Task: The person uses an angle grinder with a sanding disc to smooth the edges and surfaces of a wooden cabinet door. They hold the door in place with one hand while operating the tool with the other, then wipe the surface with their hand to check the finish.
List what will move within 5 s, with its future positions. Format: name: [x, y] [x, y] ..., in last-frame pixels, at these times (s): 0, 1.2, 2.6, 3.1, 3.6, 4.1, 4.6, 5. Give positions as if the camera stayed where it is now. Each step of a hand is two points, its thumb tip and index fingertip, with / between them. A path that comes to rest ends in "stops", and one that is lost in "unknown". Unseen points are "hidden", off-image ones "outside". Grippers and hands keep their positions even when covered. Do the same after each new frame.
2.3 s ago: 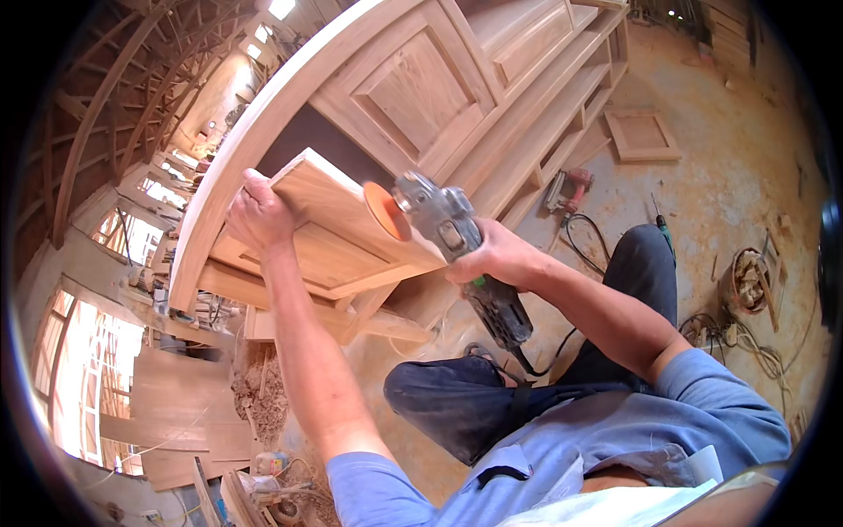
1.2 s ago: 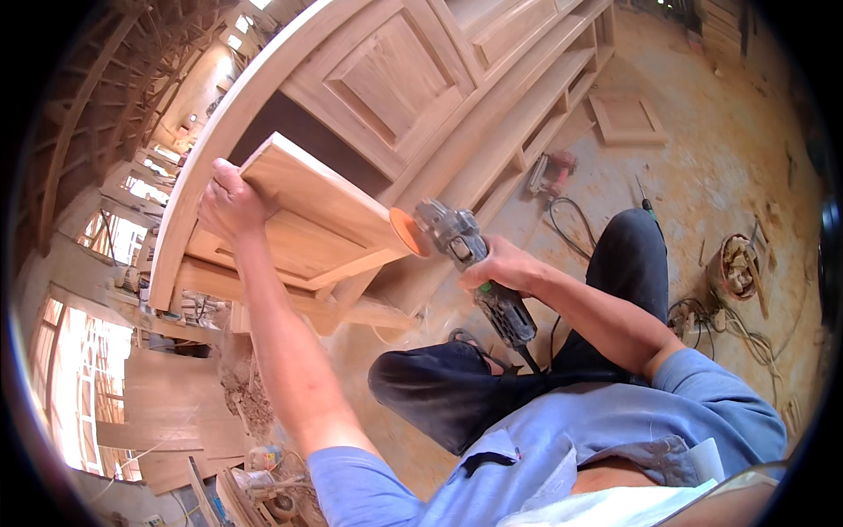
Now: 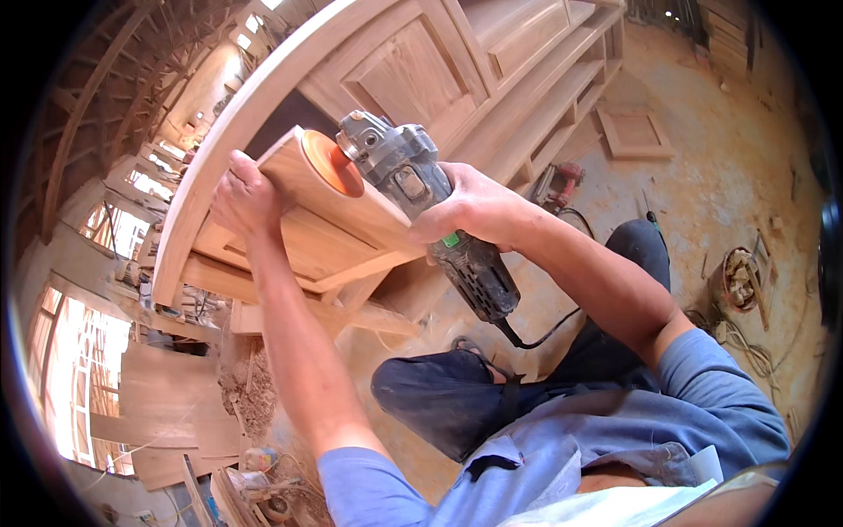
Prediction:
angle grinder with orange sanding disc: [424, 204] [419, 190] [558, 237] [566, 230] [567, 227] stops
wooden raised-panel cabinet door: [306, 231] [307, 227] [300, 203] [290, 211] stops
left hand: [234, 151]/[245, 166] [237, 149]/[246, 168] [384, 171]/[334, 176] [371, 165]/[330, 184] [367, 169]/[325, 192] [369, 176]/[326, 195] [360, 189]/[321, 198] [380, 172]/[359, 164]
right hand: [416, 231]/[412, 206] [411, 221]/[411, 198] [549, 241]/[548, 233] [559, 239]/[557, 229] [563, 237]/[559, 228] [563, 236]/[560, 229] stops

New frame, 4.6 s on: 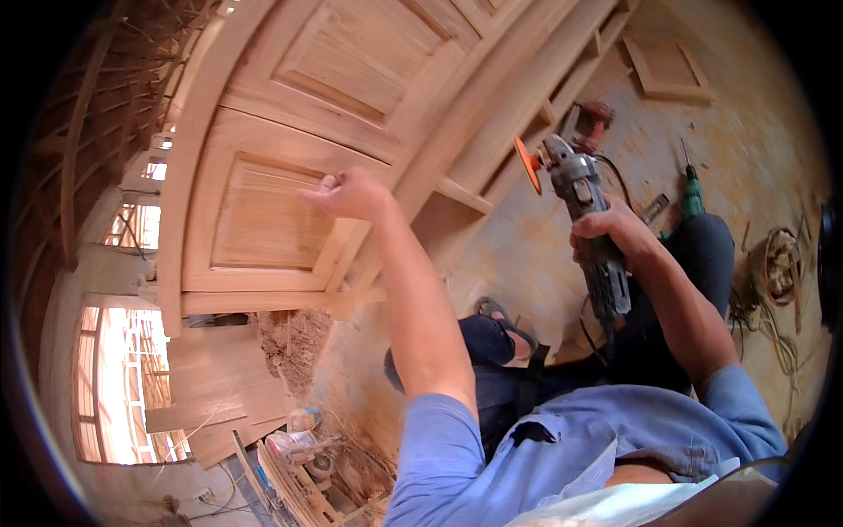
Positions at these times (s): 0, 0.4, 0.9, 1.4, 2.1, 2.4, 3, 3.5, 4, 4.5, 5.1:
angle grinder with orange sanding disc: [589, 217] [592, 210] [602, 204] [610, 203] [624, 198] [656, 195] [722, 166] [655, 19] [659, 44] [655, 82] [660, 88]
wooden raised-panel cabinet door: [358, 50] [358, 50] [358, 50] [358, 50] [365, 53] [380, 24] outside outside outside outside outside
left hand: [343, 175]/[303, 192] [361, 153]/[337, 148] [385, 128]/[373, 118] [404, 130]/[402, 121] [443, 150]/[437, 148] [331, 125]/[327, 100] outside stops
right hand: [580, 230]/[581, 216] [584, 224]/[586, 214] [596, 217]/[595, 210] [602, 211]/[601, 206] [616, 201]/[616, 199] [648, 198]/[647, 186] [703, 184]/[705, 141] [636, 19]/outside [638, 42]/[625, 14] [631, 95]/[628, 60] [639, 93]/[632, 58]

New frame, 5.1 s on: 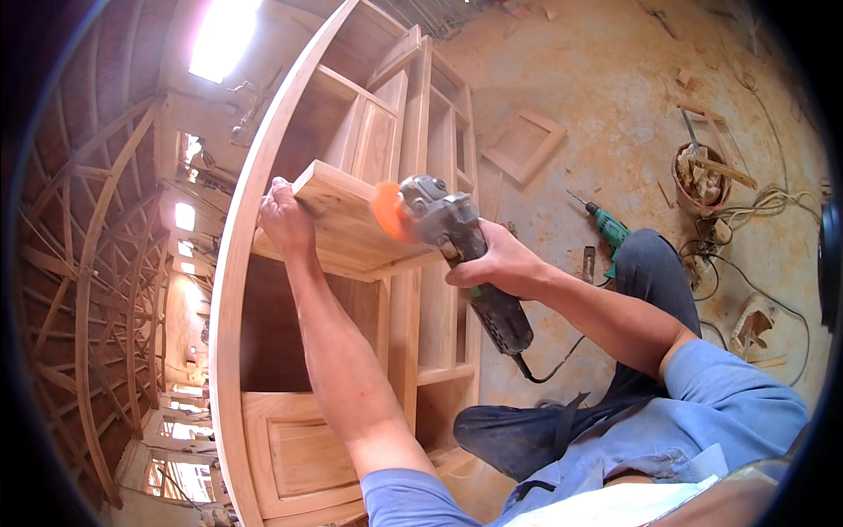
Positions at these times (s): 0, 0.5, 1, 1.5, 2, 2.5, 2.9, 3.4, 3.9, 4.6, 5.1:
angle grinder with orange sanding disc: [465, 250] [460, 248] [432, 235] [487, 266] [414, 222] [415, 228] [497, 273] [425, 220] [523, 295] [538, 293] [526, 300]
wooden raised-panel cabinet door: [350, 227] [348, 227] [346, 232] [348, 228] [345, 234] [344, 237] [348, 230] [350, 238] [353, 263] [330, 308] [312, 318]
left hand: [273, 179]/[288, 185] [274, 179]/[289, 186] [275, 178]/[289, 186] [271, 180]/[288, 186] [275, 180]/[291, 185] [274, 179]/[290, 186] [269, 185]/[285, 190] [269, 193]/[288, 200] [265, 220]/[287, 226] [305, 348]/[247, 349] [297, 382]/[294, 393]
right hand: [450, 275]/[442, 243] [444, 273]/[439, 241] [420, 263]/[418, 233] [476, 289]/[473, 261] [400, 253]/[399, 220] [402, 260]/[401, 226] [485, 293]/[484, 270] [412, 235]/[415, 232] [521, 307]/[512, 295] [532, 300]/[530, 295] [520, 309]/[519, 298]

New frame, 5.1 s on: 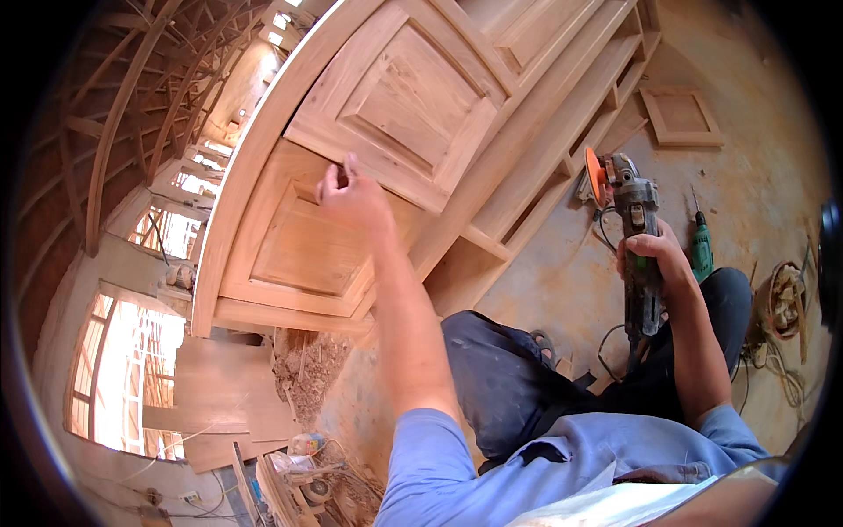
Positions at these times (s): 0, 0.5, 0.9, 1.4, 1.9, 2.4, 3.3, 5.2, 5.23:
angle grinder with orange sanding disc: [639, 237] [633, 238] [625, 241] [608, 248] [615, 246] stops
left hand: [352, 158]/[339, 169] [395, 185]/[355, 210] [393, 186]/[352, 217] [390, 188]/[349, 222] [386, 188]/[348, 220] [385, 188]/[347, 221] [384, 223]/[355, 235] [450, 350]/[424, 342] [450, 350]/[425, 341]
right hand: [632, 240]/[630, 230] [626, 246]/[628, 234] [617, 253]/[620, 239] [600, 261]/[604, 243] [607, 259]/[611, 242] [607, 258]/[611, 243] [608, 260]/[611, 246] [608, 240]/[607, 242] [607, 239]/[606, 242]

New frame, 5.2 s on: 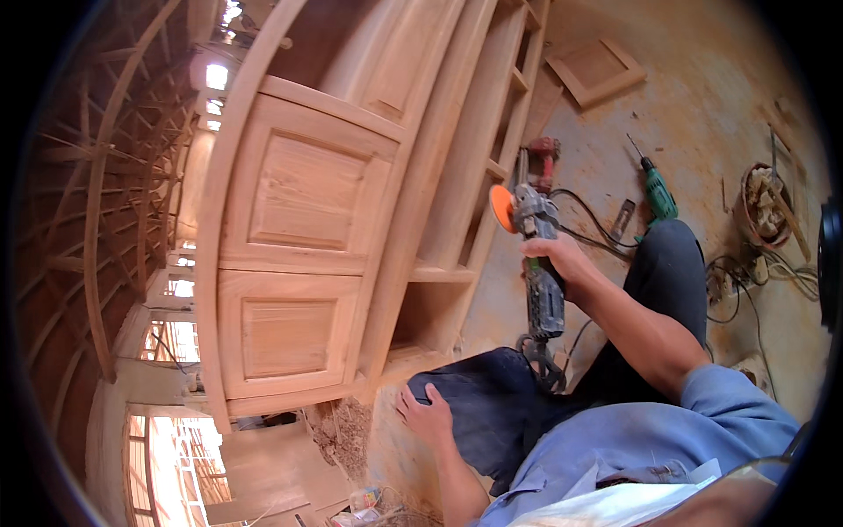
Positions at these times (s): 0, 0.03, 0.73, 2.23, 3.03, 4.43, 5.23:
angle grinder with orange sanding disc: [539, 250] [540, 249] [524, 248] [522, 254] [537, 255] [542, 253] [566, 235]
wooden raised-panel cabinet door: [311, 188] [311, 188] [311, 188] [311, 188] [311, 188] [305, 203] [375, 112]
left hand: [429, 388]/[405, 387] [430, 388]/[405, 387] [437, 367]/[413, 363] [391, 301]/[383, 298] [342, 297]/[321, 307] [366, 287]/[346, 276] [271, 25]/[301, 39]
right hand: [525, 248]/[529, 248] [525, 247]/[528, 248] [513, 238]/[515, 243] [510, 249]/[516, 251] [524, 245]/[531, 253] [531, 244]/[536, 252] [550, 242]/[557, 222]

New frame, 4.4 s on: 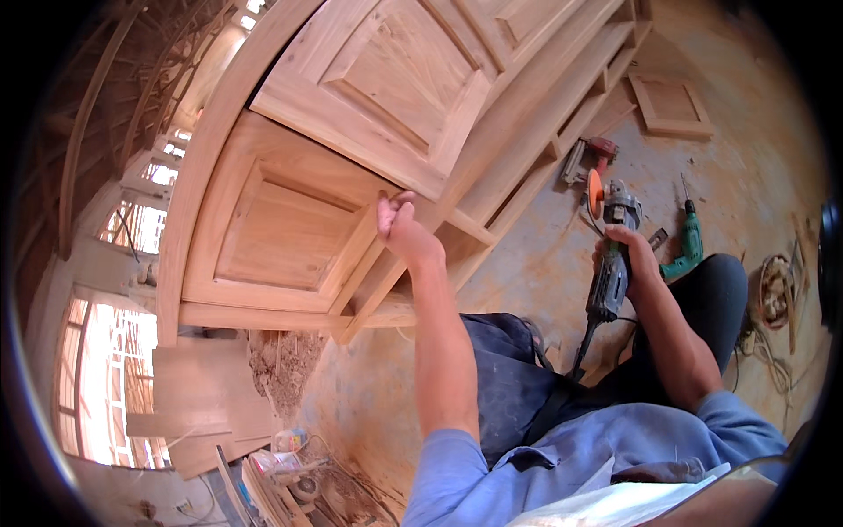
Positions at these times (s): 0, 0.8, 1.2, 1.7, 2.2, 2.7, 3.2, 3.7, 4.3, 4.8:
angle grinder with orange sanding disc: [615, 240] [676, 229] [670, 161] [648, 179] [644, 132] [641, 216] [637, 211] [655, 152] [644, 174] [637, 245]
wooden raised-panel cabinet door: [382, 86] [524, 30] [522, 13] [510, 14] [484, 5] [499, 20] [508, 19] [513, 8] [515, 10] [504, 62]
left hand: [414, 207]/[389, 188] outside outside outside outside outside outside outside outside outside
right hand: [611, 227]/[607, 237] [670, 228]/[668, 214] [659, 156]/[652, 143] [638, 177]/[634, 156] [637, 143]/[630, 117] [630, 213]/[628, 207] [626, 209]/[626, 194] [644, 153]/[641, 130] [629, 176]/[631, 153] [624, 246]/[627, 244]

